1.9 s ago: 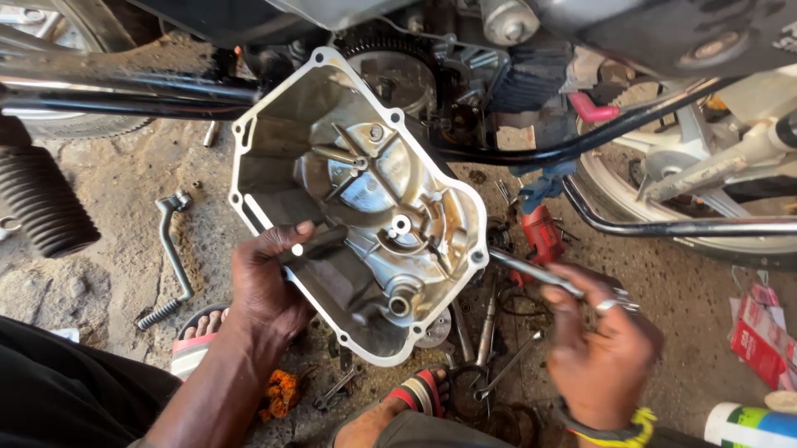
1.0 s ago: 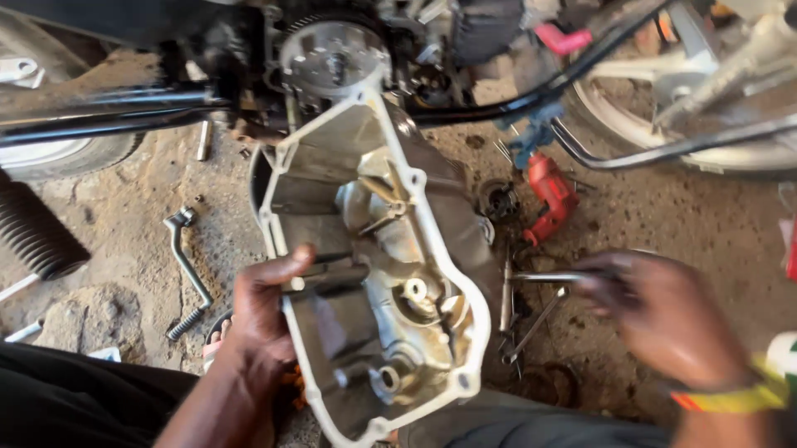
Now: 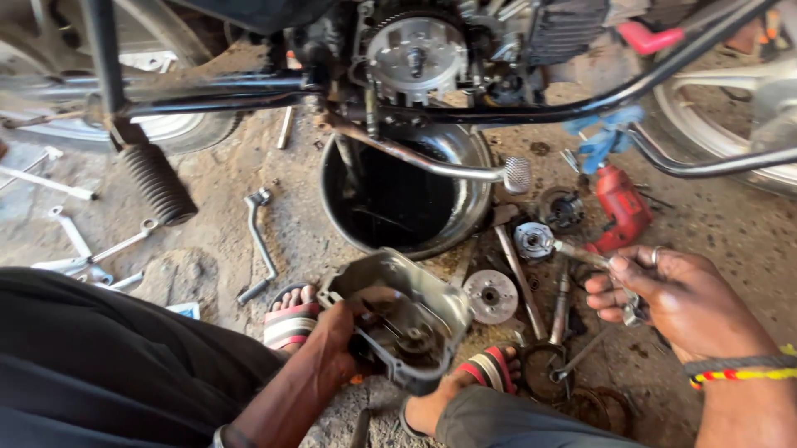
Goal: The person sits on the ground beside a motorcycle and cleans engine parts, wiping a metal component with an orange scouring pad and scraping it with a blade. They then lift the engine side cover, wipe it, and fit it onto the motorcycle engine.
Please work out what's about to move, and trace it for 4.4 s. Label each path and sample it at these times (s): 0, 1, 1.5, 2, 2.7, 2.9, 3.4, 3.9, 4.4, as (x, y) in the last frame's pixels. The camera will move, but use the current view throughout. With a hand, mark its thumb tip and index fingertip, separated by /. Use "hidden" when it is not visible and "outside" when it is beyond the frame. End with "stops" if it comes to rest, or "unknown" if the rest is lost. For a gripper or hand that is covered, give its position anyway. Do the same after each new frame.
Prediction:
metal engine side cover: (396, 320) (340, 249) (388, 324) (303, 257) (274, 239) stops
metal lever shaft with spring: (600, 263) (574, 259) (581, 249) (582, 256) (533, 272) (507, 290) (456, 152) (457, 149) (530, 153)
orange scouring pad: (352, 355) (352, 355) (352, 355) (352, 355) (352, 355) (352, 355) (352, 355) (444, 289) (735, 164)
left hand: (379, 297)/(394, 297) (322, 270)/(328, 270) (367, 328)/(350, 322) (277, 259)/(270, 244) (376, 234)/(366, 210) (469, 300)/(494, 275) (445, 175)/(456, 190) (452, 168)/(468, 181) (527, 185)/(528, 174)
right hand: (621, 263)/(609, 269) (594, 259)/(584, 262) (606, 249)/(597, 247) (605, 258)/(592, 250) (562, 273)/(550, 273) (520, 296)/(514, 295) (389, 373)/(387, 352) (453, 313)/(455, 297) (726, 194)/(746, 151)

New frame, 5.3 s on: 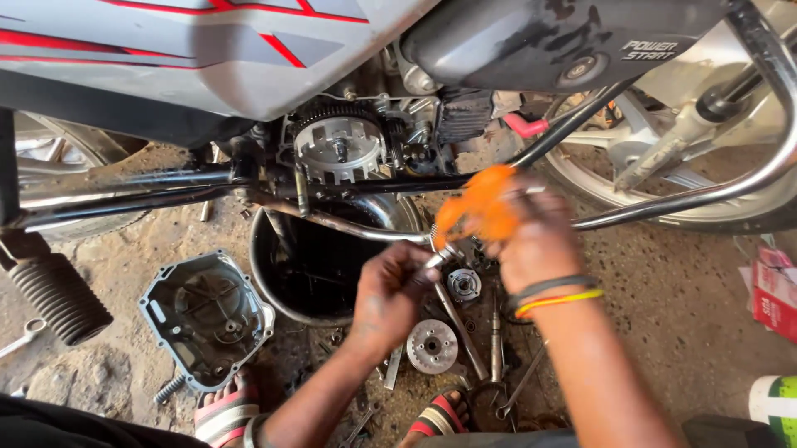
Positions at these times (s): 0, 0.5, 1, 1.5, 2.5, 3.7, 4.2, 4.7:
metal lever shaft with spring: (440, 259) (441, 271) (439, 260) (422, 252) (418, 255) (429, 294) (486, 322) (504, 330)
orange scouring pad: (481, 208) (442, 262) (470, 248) (532, 247) (568, 266) (451, 294) (551, 335) (518, 271)
left hand: (438, 276)/(438, 270) (445, 281)/(448, 276) (429, 267)/(431, 269) (410, 261)/(414, 263) (394, 264)/(389, 263) (424, 290)/(426, 296) (469, 320)/(462, 325) (479, 335)/(479, 332)
right hand: (499, 191)/(489, 187) (446, 235)/(447, 234) (469, 255)/(465, 241) (526, 237)/(515, 224) (579, 229)/(594, 203) (453, 290)/(431, 258) (533, 329)/(511, 296) (515, 277)/(510, 252)

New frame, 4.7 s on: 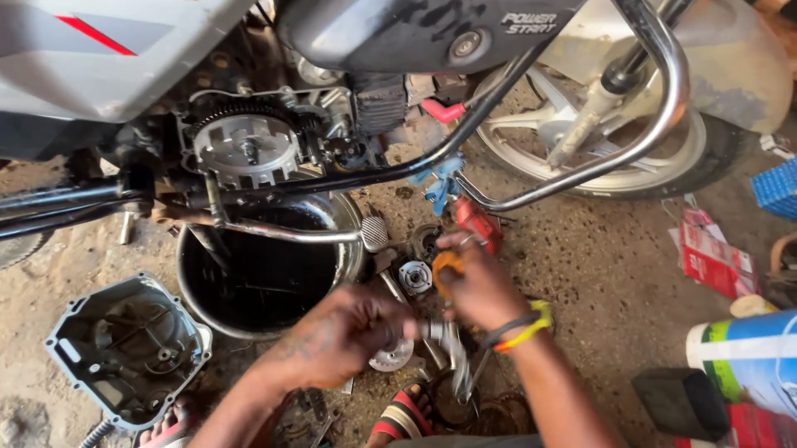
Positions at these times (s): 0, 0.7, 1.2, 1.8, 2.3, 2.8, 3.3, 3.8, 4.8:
metal lever shaft with spring: (438, 331) (390, 314) (419, 373) (397, 308) (411, 331) (402, 324) (381, 266) (407, 306) (433, 318)
orange scouring pad: (447, 270) (409, 316) (428, 317) (418, 322) (432, 350) (421, 285) (469, 247) (423, 278) (529, 250)
left hand: (414, 341)/(415, 338) (387, 314)/(379, 324) (396, 353)/(400, 355) (393, 317)/(388, 322) (402, 350)/(399, 346) (390, 315)/(386, 335) (359, 261)/(383, 285) (406, 307)/(407, 321) (412, 314)/(417, 337)
right hand: (452, 275)/(445, 251) (404, 331)/(398, 302) (423, 323)/(404, 297) (419, 342)/(394, 305) (425, 364)/(389, 329) (408, 290)/(387, 258) (461, 255)/(471, 225) (421, 281)/(413, 249) (532, 229)/(512, 227)

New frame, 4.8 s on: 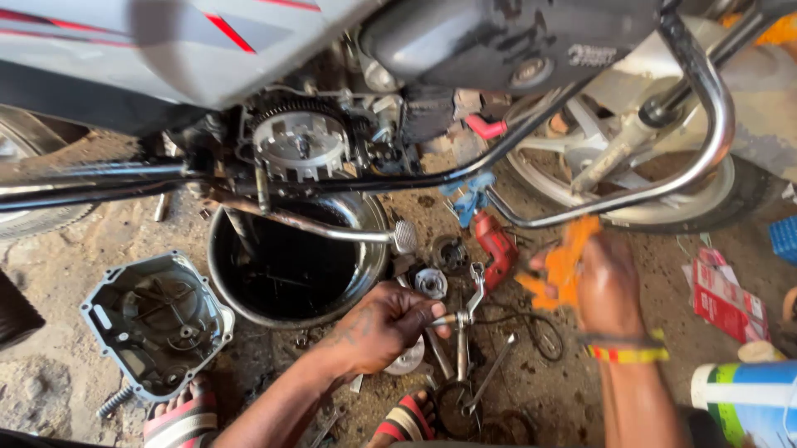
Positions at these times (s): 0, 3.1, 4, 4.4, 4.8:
metal lever shaft with spring: (458, 319) hidden (460, 295) (458, 296) (396, 260)
orange scouring pad: (563, 265) hidden (536, 298) (525, 297) (598, 286)
left hand: (439, 312)/(440, 335) (446, 280)/(443, 243) (442, 285)/(451, 276) (440, 293)/(445, 279) (390, 276)/(381, 247)

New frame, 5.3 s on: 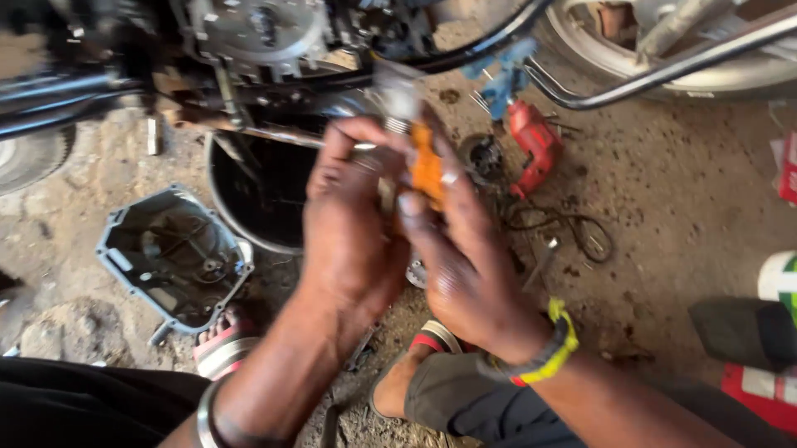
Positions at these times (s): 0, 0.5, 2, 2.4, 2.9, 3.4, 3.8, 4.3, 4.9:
metal lever shaft with spring: (396, 131) (365, 95) (669, 134) (485, 207) (667, 130) (454, 144) (450, 166) (399, 152) (473, 167)
orange scouring pad: (426, 164) (417, 117) (400, 228) (463, 215) (474, 280) (418, 191) (329, 170) (363, 200) (416, 206)
left hand: (391, 144)/(382, 140) (361, 105)/(375, 98) (431, 157)/(432, 156) (494, 201)/(510, 191) (471, 284)/(470, 276) (452, 218)/(428, 232) (375, 194)/(385, 164) (398, 173)/(407, 163) (463, 212)/(456, 165)
right hand: (415, 198)/(417, 136) (420, 175)/(418, 104) (654, 125)/(648, 111) (490, 203)/(468, 182) (656, 127)/(637, 126) (457, 127)/(448, 119) (466, 141)/(455, 128) (423, 156)/(419, 117) (501, 187)/(509, 166)

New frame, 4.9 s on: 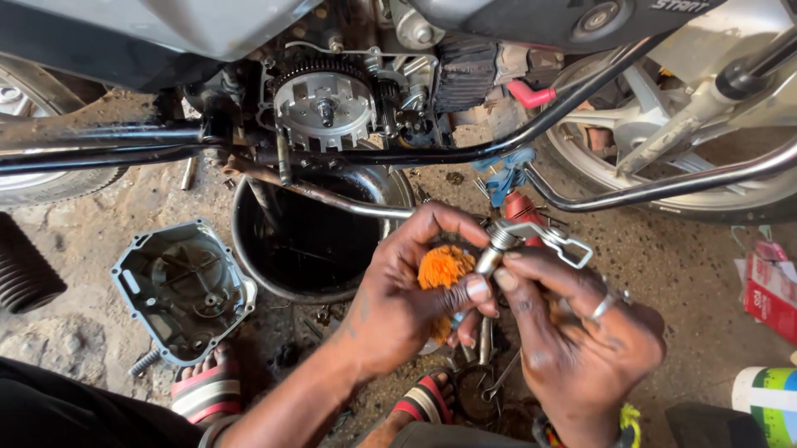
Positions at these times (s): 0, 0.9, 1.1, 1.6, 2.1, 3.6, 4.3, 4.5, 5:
metal lever shaft with spring: (496, 250) (508, 260) (508, 260) (507, 273) (509, 273) (514, 268) (526, 266) stops
orange scouring pad: (446, 274) (455, 280) (453, 282) (454, 291) (452, 290) (457, 303) (465, 309) stops
left hand: (485, 286)/(482, 247) (499, 294)/(495, 254) (498, 293)/(491, 254) (497, 305)/(494, 263) (494, 306)/(492, 260) (508, 310)/(498, 265) (497, 304)/(486, 280) (497, 304)/(485, 280) (491, 304)/(479, 279)
right hand: (516, 270)/(525, 255) (533, 274)/(541, 258) (532, 276)/(537, 267) (522, 285)/(535, 274) (519, 290)/(537, 279) (530, 285)/(543, 269) (535, 288)/(524, 255) stops

